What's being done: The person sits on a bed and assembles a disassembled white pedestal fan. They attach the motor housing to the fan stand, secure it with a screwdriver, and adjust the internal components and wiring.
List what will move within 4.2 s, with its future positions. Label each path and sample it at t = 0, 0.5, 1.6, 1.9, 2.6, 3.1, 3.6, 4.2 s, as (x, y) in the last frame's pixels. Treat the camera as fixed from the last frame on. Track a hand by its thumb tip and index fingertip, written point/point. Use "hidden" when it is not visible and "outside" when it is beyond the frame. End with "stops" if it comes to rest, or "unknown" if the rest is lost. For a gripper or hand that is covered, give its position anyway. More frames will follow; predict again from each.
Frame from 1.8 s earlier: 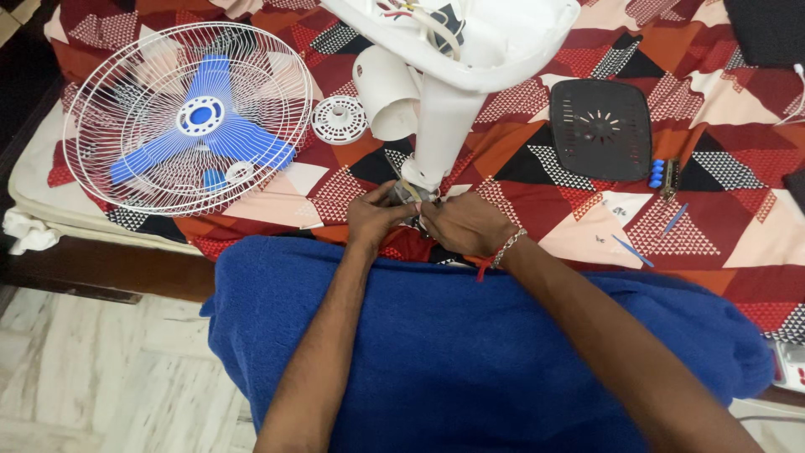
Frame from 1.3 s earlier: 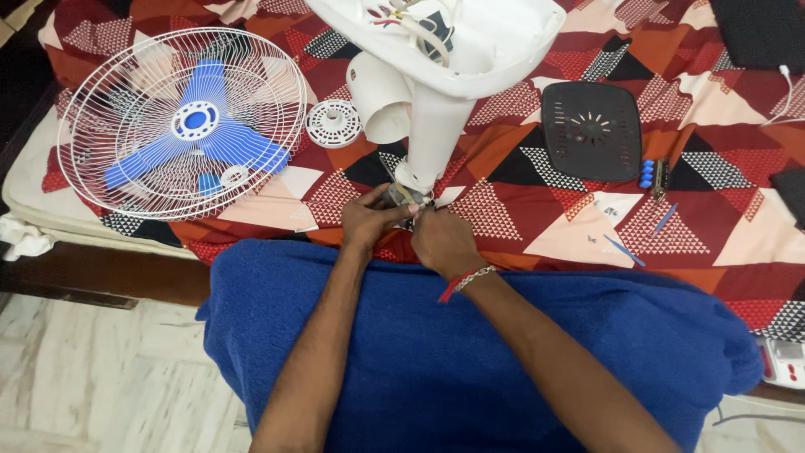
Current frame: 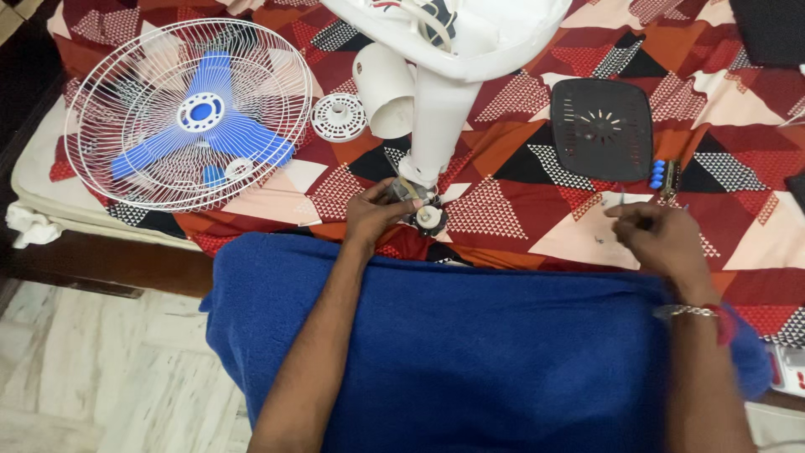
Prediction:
white fan stand with motor: (444, 92) (448, 88) (475, 88) (473, 89) (476, 92) (477, 92) (476, 88) (470, 94)
small blue screwdriver: (623, 205) (483, 186) (430, 201) stops
right hand: (616, 227)/(615, 214) (485, 186)/(481, 182) (445, 198)/(441, 194) (445, 200)/(445, 188) (443, 199)/(438, 177) (441, 197)/(437, 176) (441, 197)/(436, 175) (436, 199)/(430, 187)

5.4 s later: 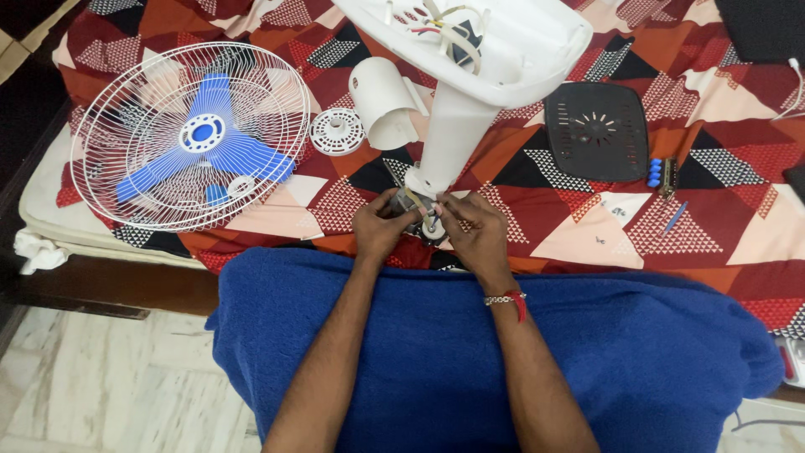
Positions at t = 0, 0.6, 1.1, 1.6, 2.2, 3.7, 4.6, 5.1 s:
right hand: (439, 210)/(441, 193) (437, 211)/(433, 196) (438, 209)/(444, 193) (442, 211)/(446, 201) (445, 212)/(440, 205) (441, 207)/(454, 222) (440, 209)/(440, 195) (442, 211)/(441, 197)

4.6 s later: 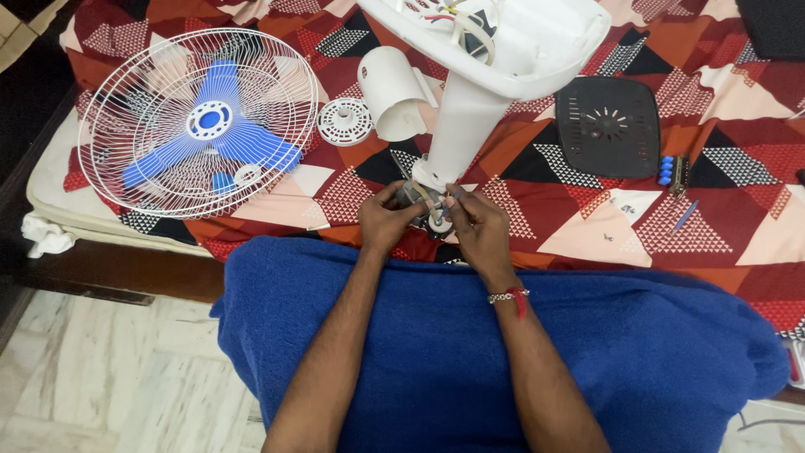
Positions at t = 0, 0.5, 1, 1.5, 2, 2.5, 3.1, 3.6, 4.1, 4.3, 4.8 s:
white fan stand with motor: (474, 103) (476, 103) (474, 99) (476, 100) (477, 104) (474, 99) (475, 98) (485, 102) (481, 98) (486, 101) (492, 105)
right hand: (446, 201)/(446, 187) (447, 203)/(447, 189) (460, 199)/(463, 180) (453, 200)/(456, 183) (445, 202)/(445, 190) (452, 199)/(454, 192) (452, 198)/(451, 188) (445, 203)/(447, 197) (445, 214)/(458, 210) (451, 219)/(464, 216) (444, 212)/(457, 209)

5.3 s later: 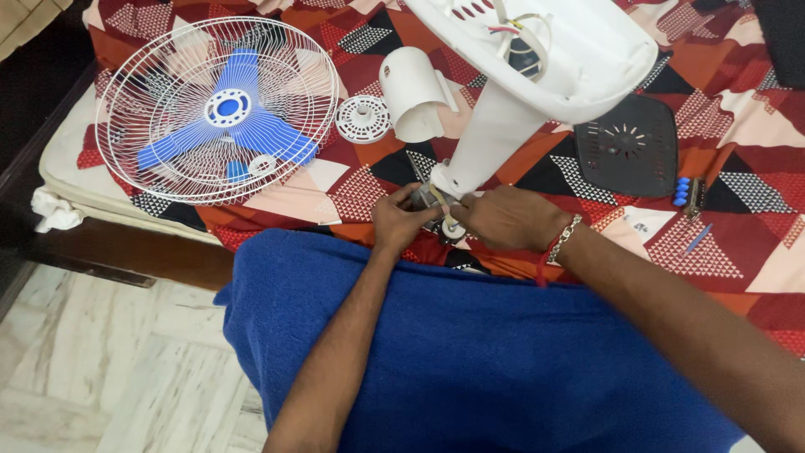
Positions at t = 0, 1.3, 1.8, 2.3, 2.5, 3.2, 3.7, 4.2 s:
right hand: (469, 225)/(466, 213) (470, 224)/(471, 216) (467, 231)/(471, 228) (467, 235)/(471, 228) (455, 227)/(468, 219) (471, 228)/(454, 220) (465, 223)/(462, 216) (467, 227)/(464, 220)

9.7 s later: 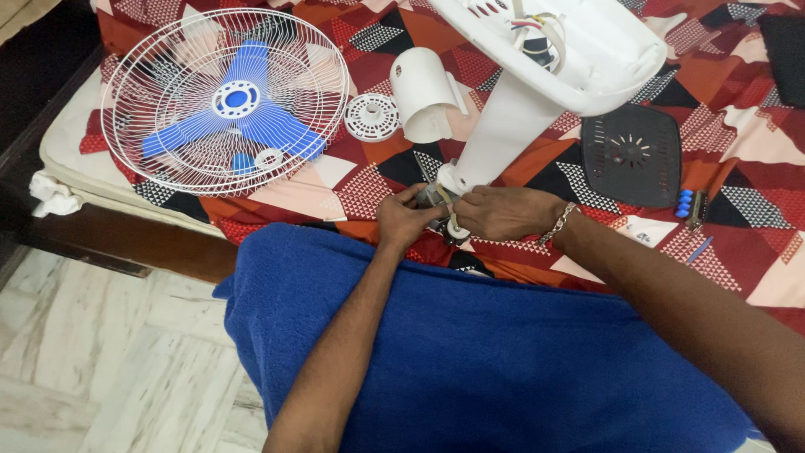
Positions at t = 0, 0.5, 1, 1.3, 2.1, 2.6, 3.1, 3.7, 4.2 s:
white fan stand with motor: (525, 101) (530, 110) (534, 107) (535, 107) (541, 110) (542, 109) (536, 102) (526, 98) (532, 104)
right hand: (475, 222)/(468, 214) (476, 229)/(473, 218) (475, 236)/(473, 220) (471, 231)/(471, 220) (477, 242)/(484, 233) (460, 225)/(475, 218) (471, 226)/(469, 222) (472, 229)/(464, 221) (484, 228)/(475, 223)

